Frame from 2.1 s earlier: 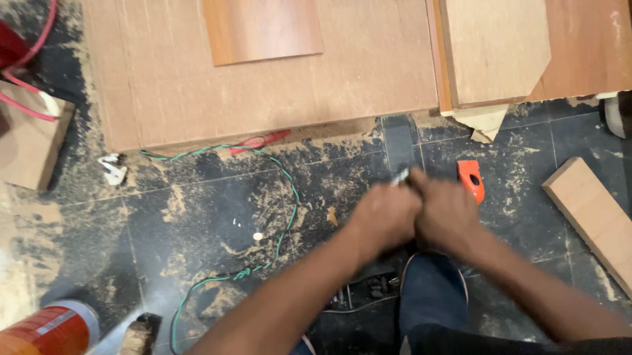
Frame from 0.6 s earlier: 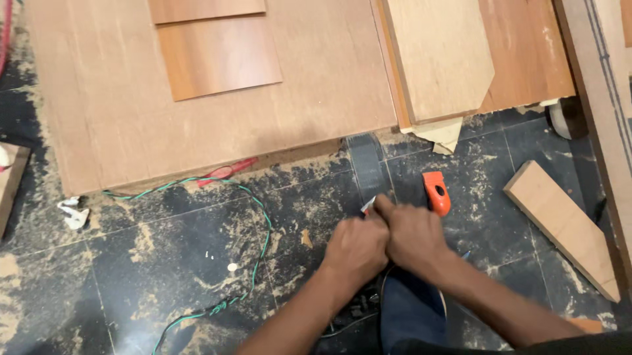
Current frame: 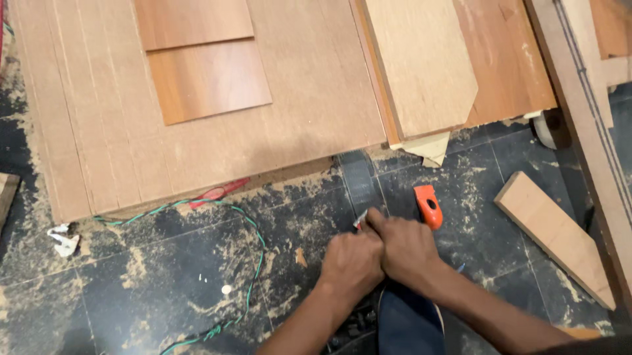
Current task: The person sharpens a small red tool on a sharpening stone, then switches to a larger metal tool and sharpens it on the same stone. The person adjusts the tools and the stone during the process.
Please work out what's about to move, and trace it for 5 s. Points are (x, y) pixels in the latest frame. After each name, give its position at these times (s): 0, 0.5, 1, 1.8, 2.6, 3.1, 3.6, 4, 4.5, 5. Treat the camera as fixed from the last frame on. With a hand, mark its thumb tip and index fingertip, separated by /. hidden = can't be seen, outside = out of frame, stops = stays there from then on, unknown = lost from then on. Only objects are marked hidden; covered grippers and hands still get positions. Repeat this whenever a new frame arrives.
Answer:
red metal plane blade: (362, 222) (364, 221) (363, 223) (359, 180) (352, 170) (364, 166) (364, 166) (364, 169) (361, 171) (358, 173)
left hand: (371, 249)/(367, 241) (375, 245)/(367, 241) (372, 250)/(366, 243) (362, 212)/(359, 210) (365, 199)/(359, 196) (363, 199)/(349, 161) (383, 209)/(346, 160) (389, 211)/(349, 163) (388, 213)/(352, 163) (392, 220)/(355, 169)
right hand: (373, 230)/(375, 221) (381, 232)/(369, 209) (376, 231)/(371, 215) (371, 195)/(364, 173) (361, 182)/(362, 169) (360, 178)/(359, 162) (356, 173)/(360, 164) (359, 177)/(362, 165) (363, 180)/(365, 169) (364, 190)/(362, 173)

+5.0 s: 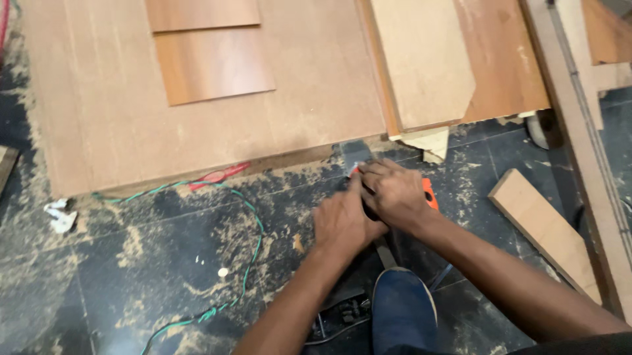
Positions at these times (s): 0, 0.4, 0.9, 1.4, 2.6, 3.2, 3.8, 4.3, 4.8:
red metal plane blade: (357, 175) (355, 185) (362, 187) (360, 174) (369, 213) (364, 182) (360, 154) (361, 168) (363, 189)
left hand: (391, 221)/(355, 171) (389, 237)/(353, 186) (384, 227)/(350, 181) (376, 214)/(360, 185) (390, 240)/(361, 198) (376, 213)/(365, 177) (369, 193)/(362, 179) (372, 193)/(359, 163) (376, 211)/(358, 176)
right hand: (363, 192)/(361, 175) (363, 197)/(362, 185) (370, 198)/(365, 180) (372, 192)/(362, 173) (377, 224)/(364, 202) (372, 201)/(368, 180) (369, 177)/(371, 168) (368, 183)/(368, 168) (370, 198)/(371, 186)

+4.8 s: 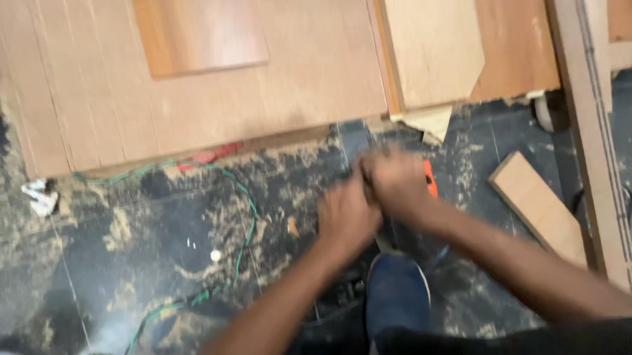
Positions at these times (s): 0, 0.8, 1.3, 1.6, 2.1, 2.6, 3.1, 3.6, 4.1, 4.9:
red metal plane blade: (359, 167) (353, 129) (363, 129) (369, 162) (355, 134) (343, 110) (353, 116) (368, 126) (367, 145) (355, 130)
left hand: (373, 192)/(355, 152) (372, 180)/(356, 157) (379, 175)/(367, 147) (387, 208)/(359, 157) (360, 176)/(351, 141) (371, 151)/(351, 127) (368, 150)/(356, 136) (394, 173)/(372, 158) (394, 175)/(375, 157) (375, 166)/(359, 152)
right hand: (367, 178)/(368, 163) (359, 142)/(361, 135) (371, 141)/(372, 132) (384, 181)/(377, 165) (362, 153)/(364, 140) (352, 129)/(358, 127) (359, 137)/(362, 129) (376, 147)/(376, 136) (372, 158)/(377, 146) (362, 142)/(362, 131)

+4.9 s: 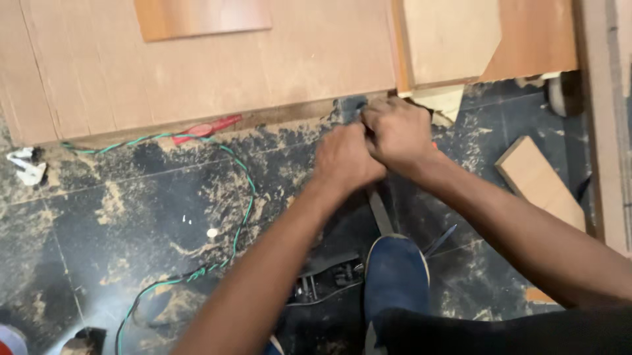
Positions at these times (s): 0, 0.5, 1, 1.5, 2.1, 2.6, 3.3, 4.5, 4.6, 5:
red metal plane blade: (362, 119) (361, 116) (365, 122) (361, 147) (377, 175) (375, 179) (348, 110) (378, 178) (376, 169) (370, 178)
left hand: (381, 155)/(365, 142) (383, 149)/(366, 139) (378, 169)/(364, 147) (380, 177)/(361, 147) (387, 213)/(367, 165) (388, 221)/(366, 171) (375, 159)/(353, 128) (389, 224)/(368, 178) (389, 205)/(371, 165) (404, 234)/(364, 171)
right hand: (369, 132)/(369, 121) (370, 128)/(370, 116) (373, 138)/(372, 127) (366, 155)/(365, 144) (376, 186)/(376, 174) (376, 190)/(375, 177) (358, 124)/(360, 119) (379, 190)/(383, 182) (378, 173)/(382, 169) (371, 185)/(372, 179)

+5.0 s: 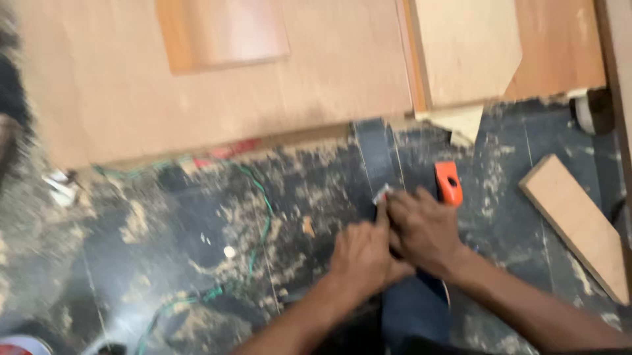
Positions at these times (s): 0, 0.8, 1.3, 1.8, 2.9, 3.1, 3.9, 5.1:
red metal plane blade: (384, 197) (381, 159) (377, 171) (380, 197) (388, 192) (375, 129) (372, 149) (388, 203)
left hand: (417, 259)/(378, 189) (386, 190)/(378, 188) (382, 193)/(381, 189) (384, 214)/(380, 199) (387, 218)/(380, 198) (384, 172)/(372, 164) (379, 194)/(368, 165) (398, 239)/(380, 219)
right hand: (384, 206)/(386, 199) (382, 172)/(380, 156) (383, 182)/(377, 163) (382, 209)/(377, 186) (391, 213)/(386, 186) (376, 161)/(381, 137) (379, 176)/(382, 163) (384, 210)/(384, 197)

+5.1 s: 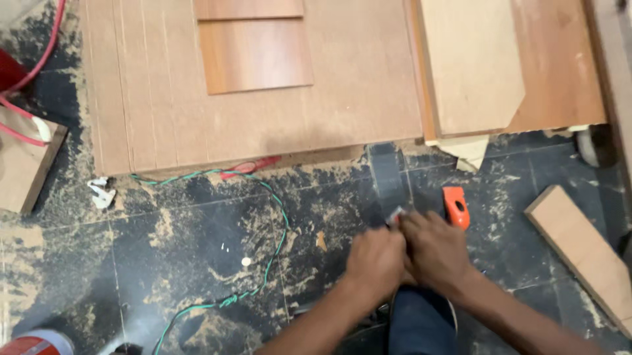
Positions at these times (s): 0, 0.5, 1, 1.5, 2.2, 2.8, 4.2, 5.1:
red metal plane blade: (397, 218) (390, 212) (392, 215) (392, 217) (386, 153) (392, 208) (385, 200) (383, 169)
left hand: (408, 252)/(390, 233) (409, 262)/(388, 247) (399, 250)/(386, 238) (400, 251)/(385, 238) (389, 182)/(383, 184) (399, 245)/(385, 232) (392, 230)/(382, 218) (388, 193)/(387, 196)
right hand: (394, 224)/(393, 211) (387, 231)/(386, 208) (396, 233)/(394, 212) (395, 231)/(391, 213) (381, 176)/(391, 163) (396, 225)/(392, 207) (394, 219)/(388, 201) (390, 182)/(387, 171)

